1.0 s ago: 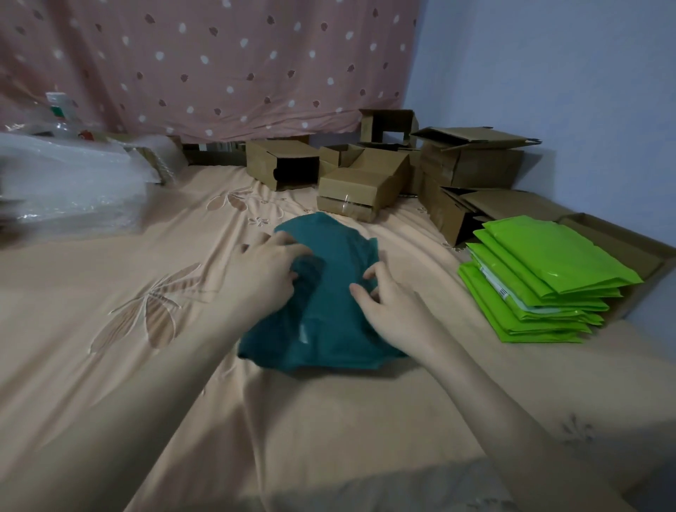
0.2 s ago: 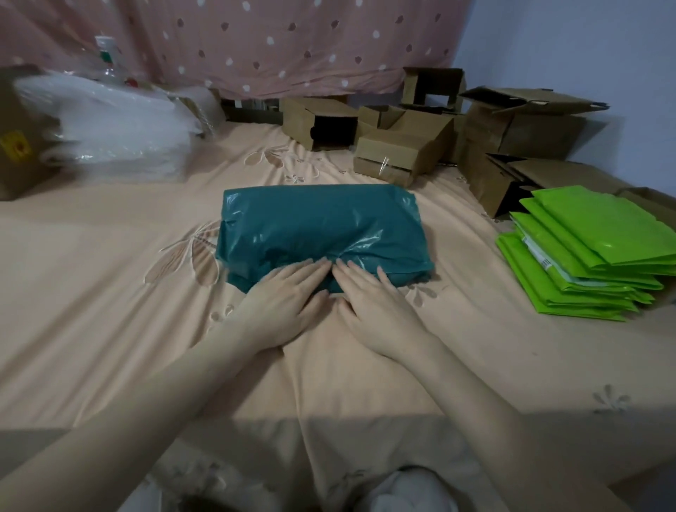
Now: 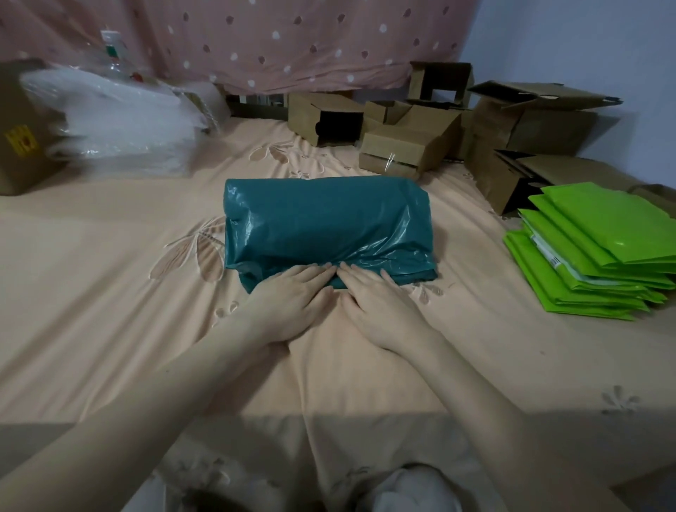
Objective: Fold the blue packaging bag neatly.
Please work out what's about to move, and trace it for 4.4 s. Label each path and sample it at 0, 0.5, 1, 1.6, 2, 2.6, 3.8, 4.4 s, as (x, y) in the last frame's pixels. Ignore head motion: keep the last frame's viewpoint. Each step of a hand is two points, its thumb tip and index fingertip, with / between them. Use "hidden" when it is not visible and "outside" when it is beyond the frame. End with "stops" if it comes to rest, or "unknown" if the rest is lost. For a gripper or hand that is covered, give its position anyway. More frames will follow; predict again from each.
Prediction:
teal plastic packaging bag: (330, 229) (328, 232) (330, 230) (327, 237) (341, 233) (344, 232) (435, 219) (441, 227)
left hand: (330, 291)/(338, 261) (392, 286)/(396, 258) (317, 281)/(315, 261) (250, 276)/(259, 252) (264, 284)/(266, 252) (280, 228)/(254, 218) (431, 211)/(404, 188) (410, 242)/(422, 196)
right hand: (342, 289)/(337, 261) (396, 285)/(393, 259) (324, 283)/(315, 256) (259, 279)/(259, 253) (285, 280)/(285, 256) (404, 224)/(447, 194) (493, 216)/(486, 233) (469, 215)/(481, 188)

